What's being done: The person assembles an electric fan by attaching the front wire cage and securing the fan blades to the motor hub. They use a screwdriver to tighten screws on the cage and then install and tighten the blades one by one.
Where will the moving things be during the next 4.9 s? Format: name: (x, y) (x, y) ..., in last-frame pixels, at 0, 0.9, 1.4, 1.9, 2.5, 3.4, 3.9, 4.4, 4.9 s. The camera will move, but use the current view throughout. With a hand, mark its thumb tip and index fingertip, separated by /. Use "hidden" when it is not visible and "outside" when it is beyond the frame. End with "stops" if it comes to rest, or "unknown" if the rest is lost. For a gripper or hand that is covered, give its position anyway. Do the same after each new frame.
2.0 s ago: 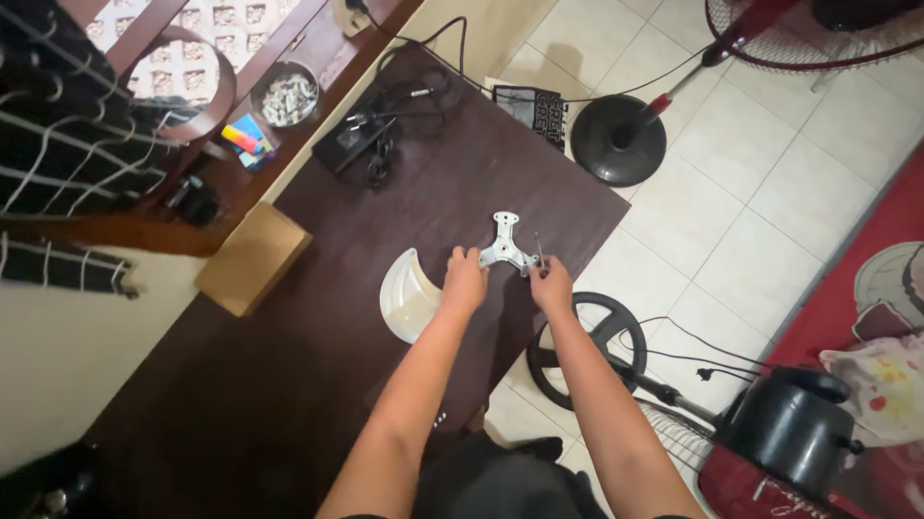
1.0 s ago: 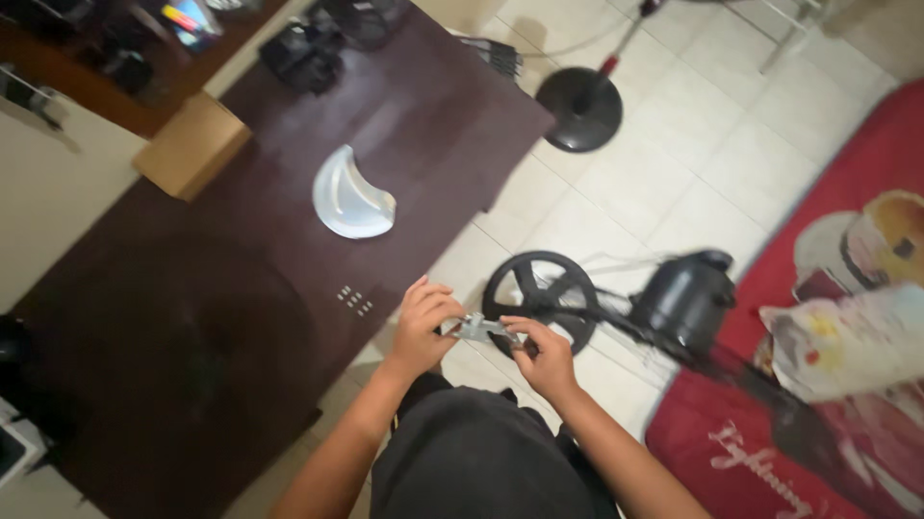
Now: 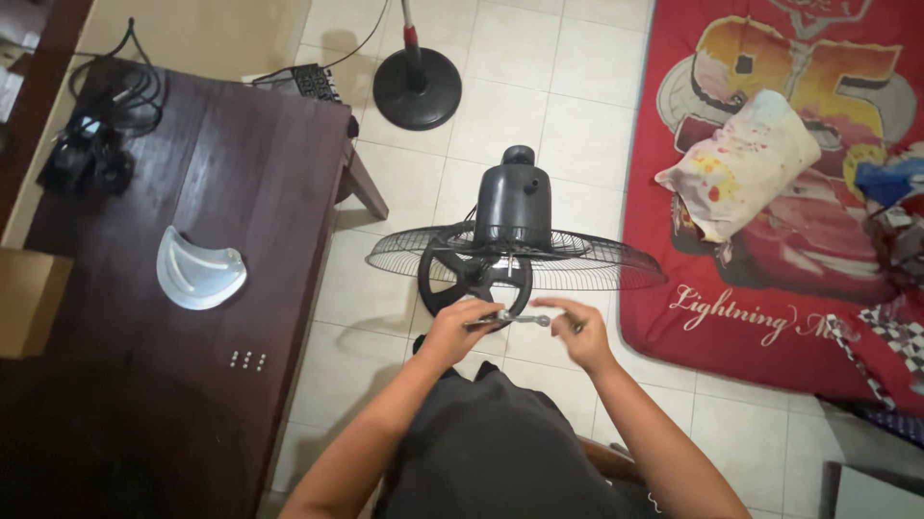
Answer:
three-armed metal blade hub: (507, 319) (468, 293) (489, 284) (496, 274) (501, 264) stops
yellow-handled screwdriver: (569, 323) (530, 278) (550, 296) (542, 287) (549, 280) stops
black pedestal fan with rear wire cage: (513, 219) (513, 219) (513, 219) (504, 198) (510, 197) stops
left hand: (496, 326)/(502, 305) (457, 299)/(467, 281) (481, 290)/(488, 271) (491, 282)/(499, 249) (498, 277)/(506, 244) (505, 277)/(513, 238) stops
right hand: (554, 318)/(541, 307) (511, 273)/(510, 273) (528, 302)/(526, 277) (538, 283)/(529, 272) (542, 276)/(532, 266) (549, 276)/(539, 266) (549, 277)/(543, 272) (541, 274)/(538, 268) (541, 273)/(537, 263)

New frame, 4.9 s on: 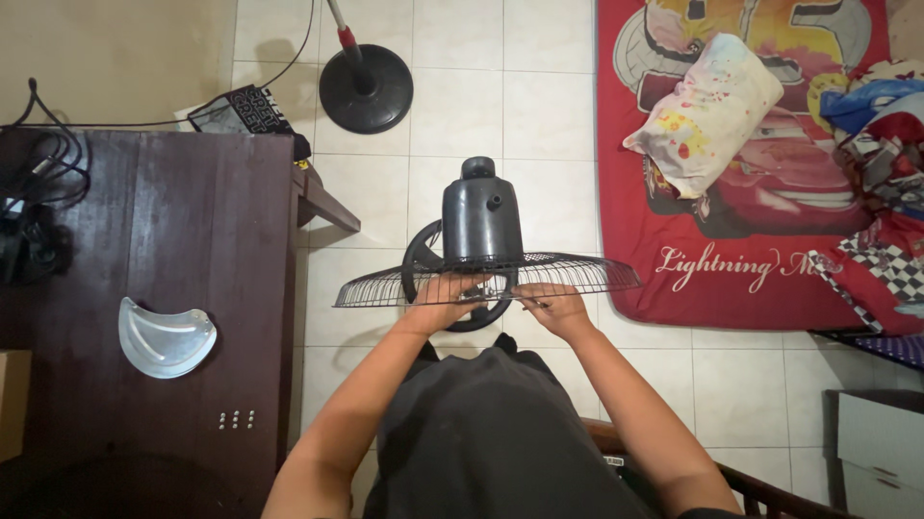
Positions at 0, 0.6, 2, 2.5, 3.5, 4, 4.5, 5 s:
right hand: (520, 300)/(515, 289) (554, 313)/(540, 298) (538, 302)/(532, 285) (544, 302)/(535, 287) (527, 299)/(542, 283) (533, 300)/(540, 280) (531, 299)/(532, 289) (526, 290)/(537, 287)

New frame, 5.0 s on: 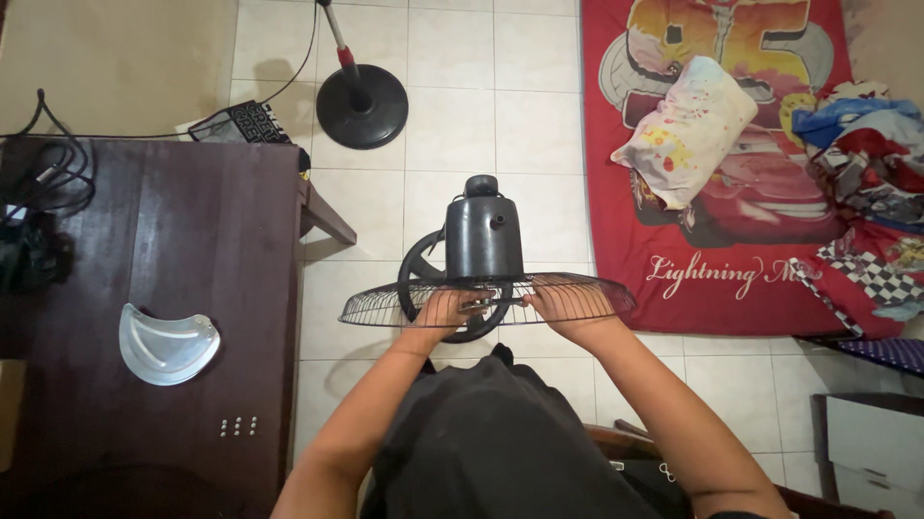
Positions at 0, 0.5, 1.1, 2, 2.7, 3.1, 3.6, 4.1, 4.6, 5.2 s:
three-armed metal blade hub: (484, 303) (482, 307) (472, 311) (306, 392) stops
yellow-handled screwdriver: (523, 300) (523, 304) (521, 305) (322, 406) (148, 363) (160, 339) (183, 339) (170, 347) (154, 441) (153, 459)
crescent metal fan blade: (167, 347) (167, 347) (167, 347) (167, 347) (167, 347) (185, 366) (195, 364) (173, 369) (118, 456) (128, 465)
black pedestal fan with rear wire cage: (484, 245) (482, 248) (475, 245) (414, 263) stops
left hand: (484, 311)/(488, 293) (483, 315)/(489, 296) (477, 311)/(482, 292) (307, 430)/(305, 431) (159, 427)/(154, 430) (158, 416)/(165, 414) (158, 416)/(167, 410) (138, 430)/(139, 438) outside/(84, 509) outside/(102, 518)
right hand: (528, 298)/(539, 295) (521, 309)/(535, 307) (519, 310)/(532, 308) (335, 421)/(324, 422) (152, 376)/(158, 363) (168, 366)/(175, 353) (183, 365)/(191, 355) (164, 376)/(172, 373) (157, 446)/(160, 444) (158, 468)/(154, 465)

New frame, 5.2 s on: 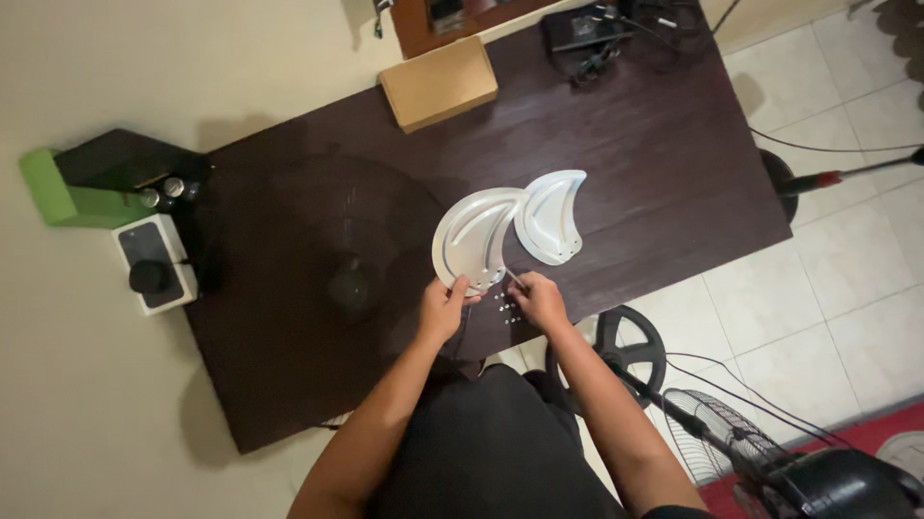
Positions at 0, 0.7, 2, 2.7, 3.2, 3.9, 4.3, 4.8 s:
yellow-handled screwdriver: (517, 283) (691, 415) outside outside outside outside outside outside
crescent metal fan blade: (472, 238) (676, 329) outside (788, 516) (813, 456) (823, 481) outside outside
left hand: (463, 278)/(470, 273) (635, 353)/(646, 361) outside outside (763, 496)/(755, 485) (772, 507)/(767, 495) outside (753, 505)/outside
right hand: (511, 290)/(512, 285) (650, 392)/(653, 386) outside outside outside outside outside outside

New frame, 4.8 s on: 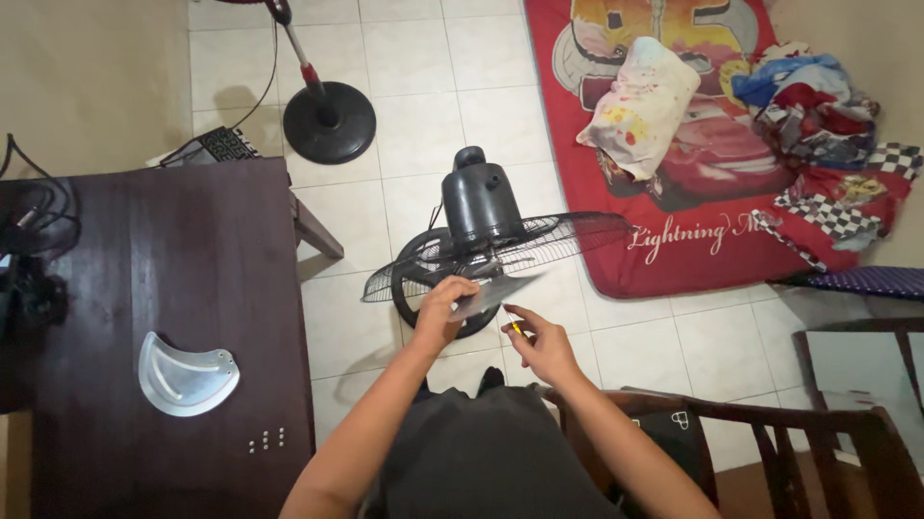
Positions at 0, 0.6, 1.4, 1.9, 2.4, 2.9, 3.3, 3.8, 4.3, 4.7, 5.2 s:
three-armed metal blade hub: (488, 270) hidden hidden hidden (491, 264) (490, 257) (489, 250) (490, 246) (489, 245) (483, 248) (481, 250)
yellow-handled screwdriver: (514, 326) (522, 326) (528, 320) (527, 315) (520, 307) (519, 302) (518, 293) (516, 290) (513, 288) (506, 294) (504, 292)
crescent metal fan blade: (491, 294) (510, 294) (515, 291) (508, 281) (504, 259) (499, 242) (494, 234) (496, 229) (491, 229) (482, 232) (476, 234)
black pedestal fan with rear wire cage: (482, 212) (482, 212) (482, 212) (482, 212) (483, 206) (481, 206) (478, 203) (478, 199) (478, 197) (471, 199) (466, 202)
left hand: (467, 309)/(475, 292) (476, 291)/(477, 288) (483, 291)/(484, 282) (486, 289)/(486, 280) (487, 276)/(487, 265) (482, 274)/(474, 266) (477, 271)/(469, 257) (476, 262)/(471, 256) (474, 261)/(468, 254) (468, 265)/(463, 256) (466, 266)/(462, 262)
right hand: (512, 334)/(508, 308) (513, 325)/(517, 308) (518, 318)/(523, 304) (523, 318)/(524, 308) (515, 316)/(528, 310) (514, 313)/(532, 302) (522, 300)/(521, 297) (514, 294)/(517, 289) (508, 290)/(516, 287) (512, 285)/(498, 291) (501, 294)/(511, 305)

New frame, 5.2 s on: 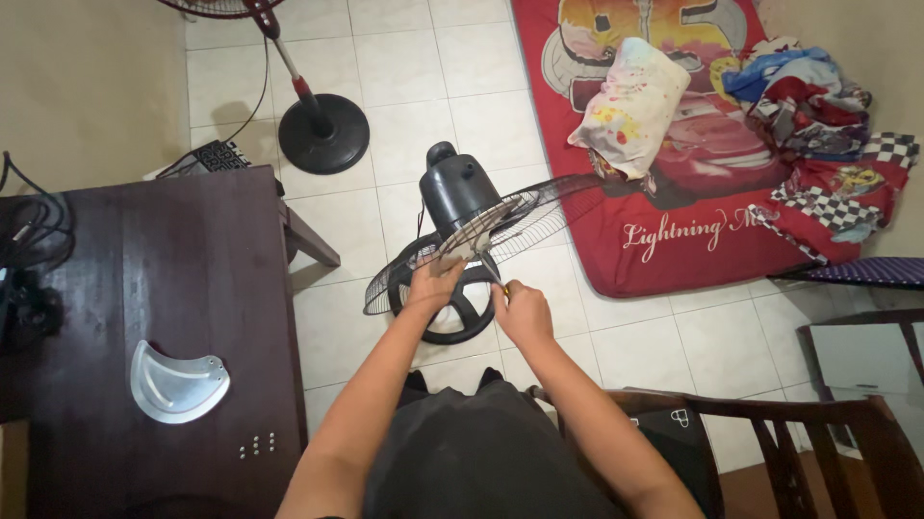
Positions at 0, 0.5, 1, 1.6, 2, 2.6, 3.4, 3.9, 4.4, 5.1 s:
right hand: (499, 290)/(510, 301) (512, 295)/(497, 309) (507, 293)/(510, 299) (508, 295)/(514, 283) (511, 295)/(516, 282) (508, 291)/(511, 287) (503, 291)/(516, 289) (506, 281)/(513, 281) (507, 279)/(496, 293) (508, 282)/(503, 279)

